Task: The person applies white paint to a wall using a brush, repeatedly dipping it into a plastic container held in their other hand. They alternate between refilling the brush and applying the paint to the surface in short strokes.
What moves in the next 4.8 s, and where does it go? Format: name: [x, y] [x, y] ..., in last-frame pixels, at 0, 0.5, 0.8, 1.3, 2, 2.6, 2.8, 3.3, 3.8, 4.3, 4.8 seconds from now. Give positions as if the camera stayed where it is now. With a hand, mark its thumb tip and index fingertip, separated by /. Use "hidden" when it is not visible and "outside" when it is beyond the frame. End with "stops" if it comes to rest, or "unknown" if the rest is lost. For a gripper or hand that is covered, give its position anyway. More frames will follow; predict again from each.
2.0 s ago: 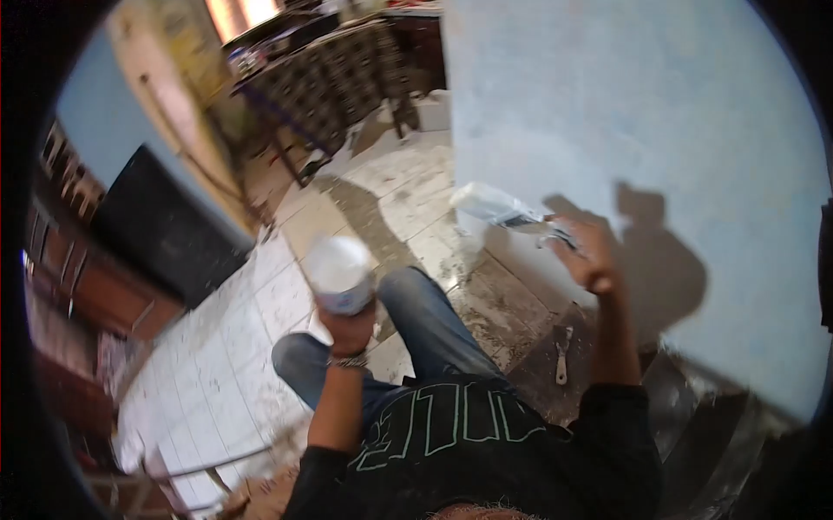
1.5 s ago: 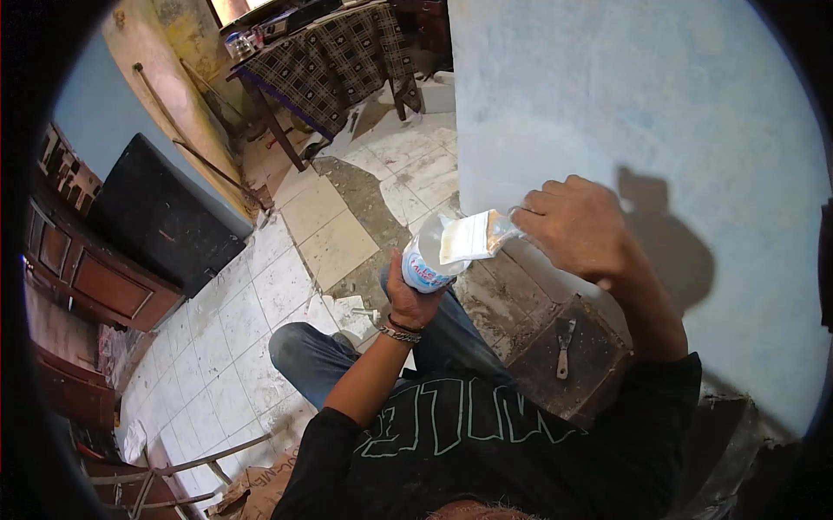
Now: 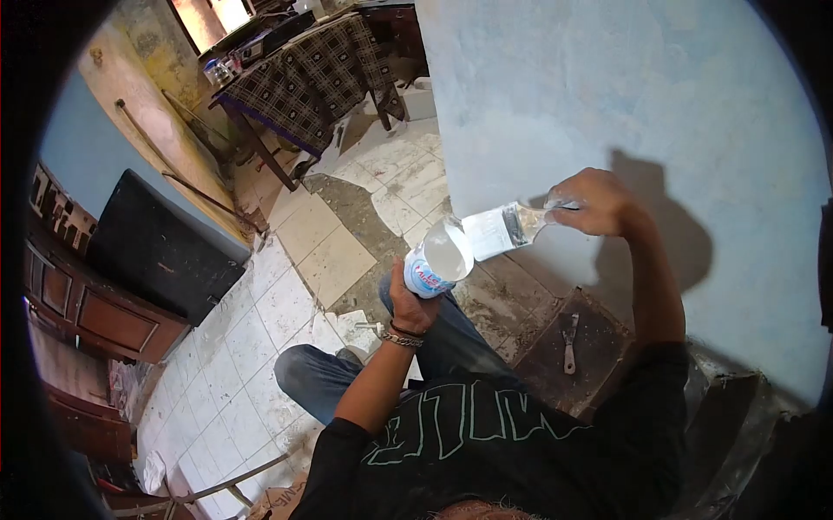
paintbrush with orange-tipped handle: [518, 224] [529, 235] [521, 239] [537, 273] [583, 264] [613, 253] [592, 269] [621, 272] [625, 283] [631, 292] [632, 305]
plastic paint container with blue label: [437, 260] [440, 249] [438, 248] [444, 247] [244, 292] [235, 324] stops
left hand: [394, 257]/[427, 246] [402, 246]/[437, 237] [400, 248]/[432, 237] [408, 245]/[441, 239] [230, 310]/[245, 284] [226, 341]/[237, 317] [231, 342]/[241, 319] [231, 341]/[241, 318] [230, 345]/[240, 320] [233, 342]/[242, 316] [233, 342]/[245, 315]
right hand: [554, 219]/[555, 208] [570, 240]/[564, 224] [557, 248]/[552, 233] [558, 293]/[550, 294] [573, 282]/[573, 281] [597, 273]/[593, 271] [582, 286]/[578, 287] [605, 293]/[601, 291] [616, 299]/[611, 296] [619, 304]/[609, 305] [623, 319]/[618, 313]

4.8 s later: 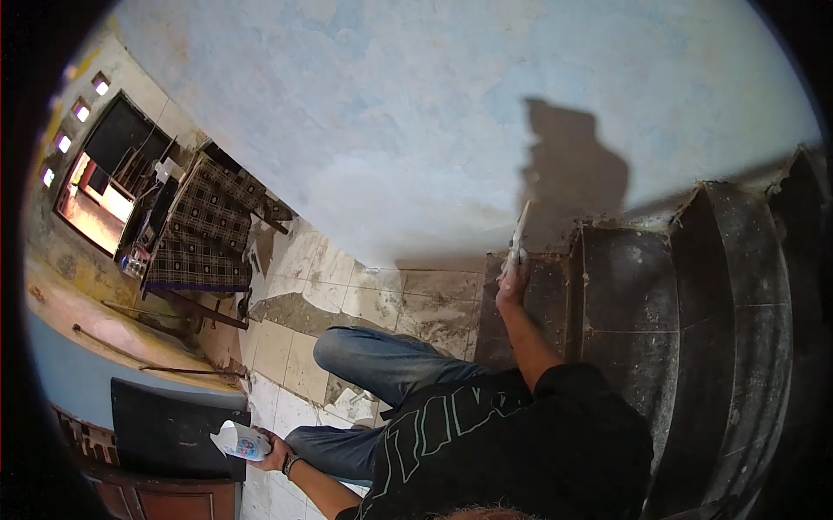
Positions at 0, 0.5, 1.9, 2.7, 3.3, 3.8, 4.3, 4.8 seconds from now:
paintbrush with orange-tipped handle: [517, 237] [510, 230] [499, 226] [471, 268] [486, 262] [441, 220] [425, 226] [451, 254]
right hand: [517, 253]/[511, 252] [500, 244]/[499, 244] [491, 247]/[493, 246] [466, 277]/[466, 282] [474, 266]/[477, 272] [440, 238]/[436, 242] [418, 228]/[417, 237] [447, 266]/[446, 267]

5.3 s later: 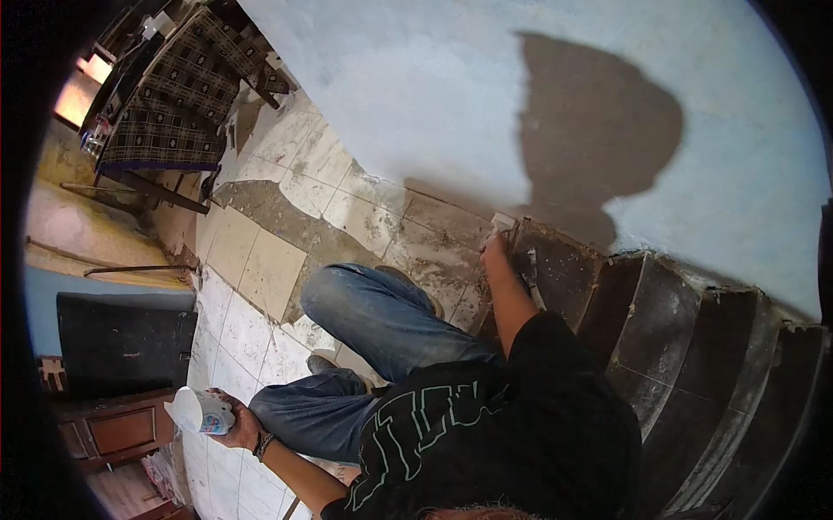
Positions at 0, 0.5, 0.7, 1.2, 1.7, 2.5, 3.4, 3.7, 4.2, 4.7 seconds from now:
paintbrush with orange-tipped handle: [501, 226] [502, 205] [473, 236] [500, 233] [498, 233] [456, 190] [535, 150] [544, 250] [645, 247] [597, 279]
plastic paint container with blue label: [200, 412] [200, 409] [200, 410] [199, 407] [200, 407] [201, 403] [206, 388] [200, 388] [200, 384] [200, 372]
left hand: [203, 425]/[200, 395] [202, 420]/[201, 391] [203, 419]/[200, 393] [202, 418]/[201, 391] [203, 416]/[201, 391] [202, 412]/[200, 384] [204, 405]/[203, 376] [201, 406]/[202, 374] [201, 401]/[202, 371] [201, 389]/[203, 358]
right hand: [496, 228]/[492, 235] [494, 224]/[487, 230] [469, 252]/[464, 259] [492, 233]/[492, 239] [489, 239]/[485, 245] [448, 193]/[445, 201] [519, 191]/[505, 189] [535, 260]/[531, 266] [634, 268]/[620, 274] [590, 291]/[580, 293]

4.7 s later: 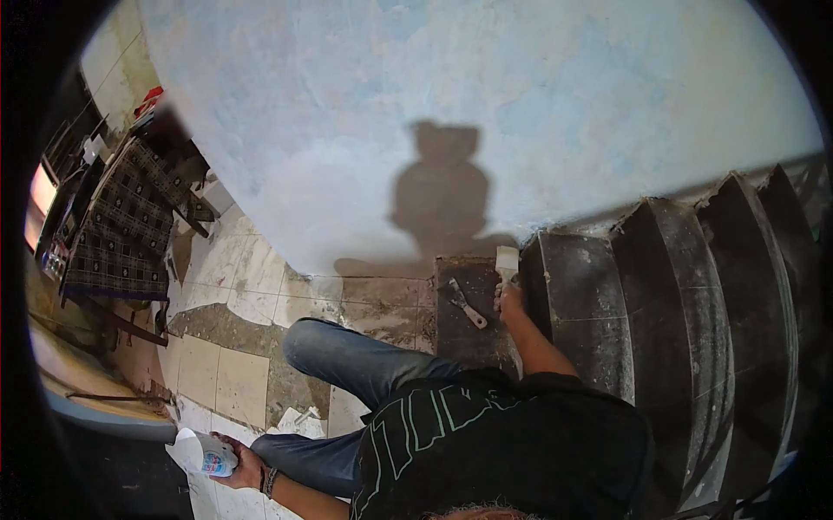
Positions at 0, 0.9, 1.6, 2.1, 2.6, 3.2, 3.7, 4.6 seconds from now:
paintbrush with orange-tipped handle: [506, 269] [532, 243] [496, 222] [388, 218] [340, 210] [330, 148] [341, 139] [284, 82]
left hand: [207, 469]/[203, 443] [206, 463]/[203, 438] [209, 470]/[206, 447] [211, 476]/[206, 452] [210, 477]/[205, 454] [207, 481]/[203, 455] [207, 480]/[203, 455] [208, 487]/[203, 460]
right hand: [506, 281]/[499, 286] [526, 252]/[520, 256] [495, 241]/[488, 249] [402, 245]/[399, 227] [349, 241]/[344, 212] [332, 149]/[330, 142] [337, 137]/[348, 132] [284, 87]/[288, 83]

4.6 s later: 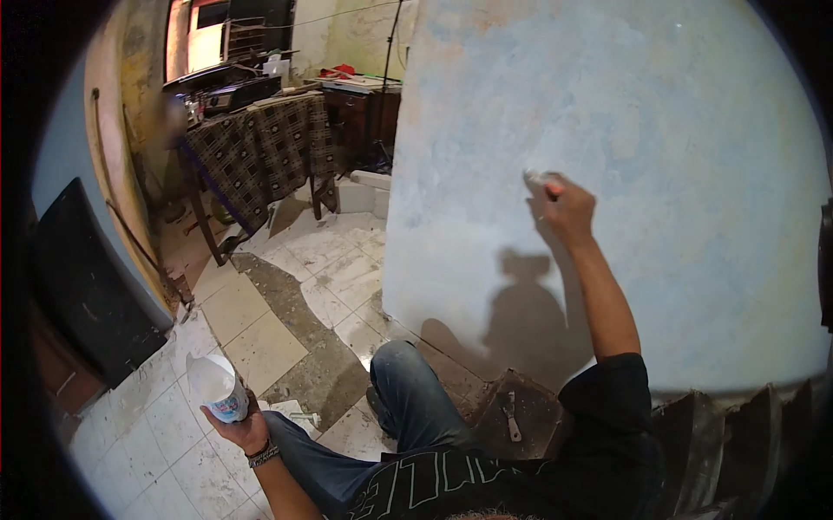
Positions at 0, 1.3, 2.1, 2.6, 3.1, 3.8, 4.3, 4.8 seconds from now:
paintbrush with orange-tipped handle: [541, 183] [524, 99] [475, 302] [507, 306] [409, 290] [347, 314] [416, 254] [470, 145]
plastic paint container with blue label: [219, 389] [220, 388] [219, 389] [219, 390] [218, 350] [230, 279] [233, 113] [338, 64]
left hand: [201, 405]/[214, 382] [204, 403]/[214, 380] [203, 404]/[213, 382] [204, 405]/[214, 381] [202, 362]/[214, 339] [212, 269]/[233, 261] [215, 102]/[245, 107] [336, 53]/[357, 64]
right hand: [540, 186]/[544, 186] [520, 96]/[524, 98] [499, 308]/[493, 305] [542, 318]/[530, 311] [443, 292]/[432, 292] [354, 315]/[355, 319] [425, 250]/[423, 263] [492, 147]/[489, 149]

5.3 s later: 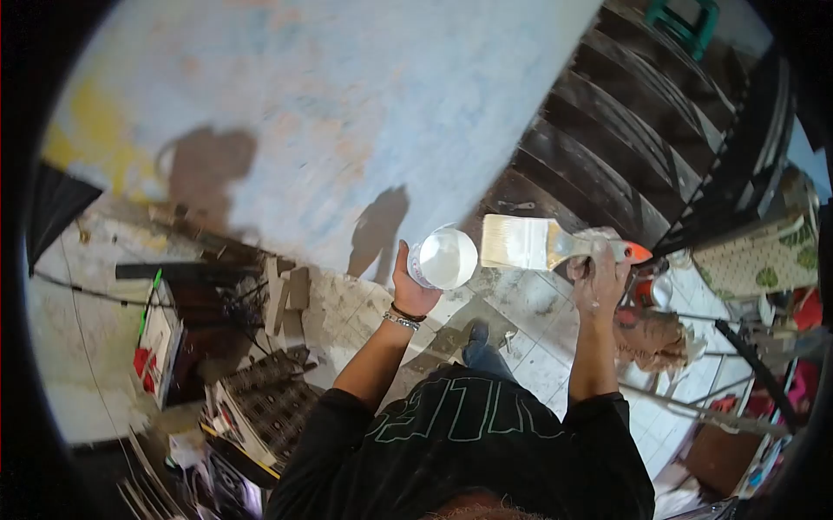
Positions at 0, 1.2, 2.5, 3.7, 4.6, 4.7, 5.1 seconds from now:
paintbrush with orange-tipped handle: [553, 244] [460, 260] [367, 128] [409, 204] outside [407, 60] [451, 71]
plastic paint container with blue label: [442, 259] [430, 239] [402, 244] [354, 318] [343, 309] [344, 309] [349, 307]
left hand: [401, 243]/[440, 235] [400, 217]/[439, 224] [369, 234]/[402, 232] [331, 302]/[363, 298] [322, 294]/[356, 290] [323, 295]/[357, 291] [327, 292]/[362, 287]
right hand: [599, 236]/[590, 234] [473, 291]/[481, 274] [401, 143]/[396, 137] [423, 210]/[416, 202] [458, 5]/[442, 14] [451, 78]/[440, 82] [495, 95]/[480, 97]

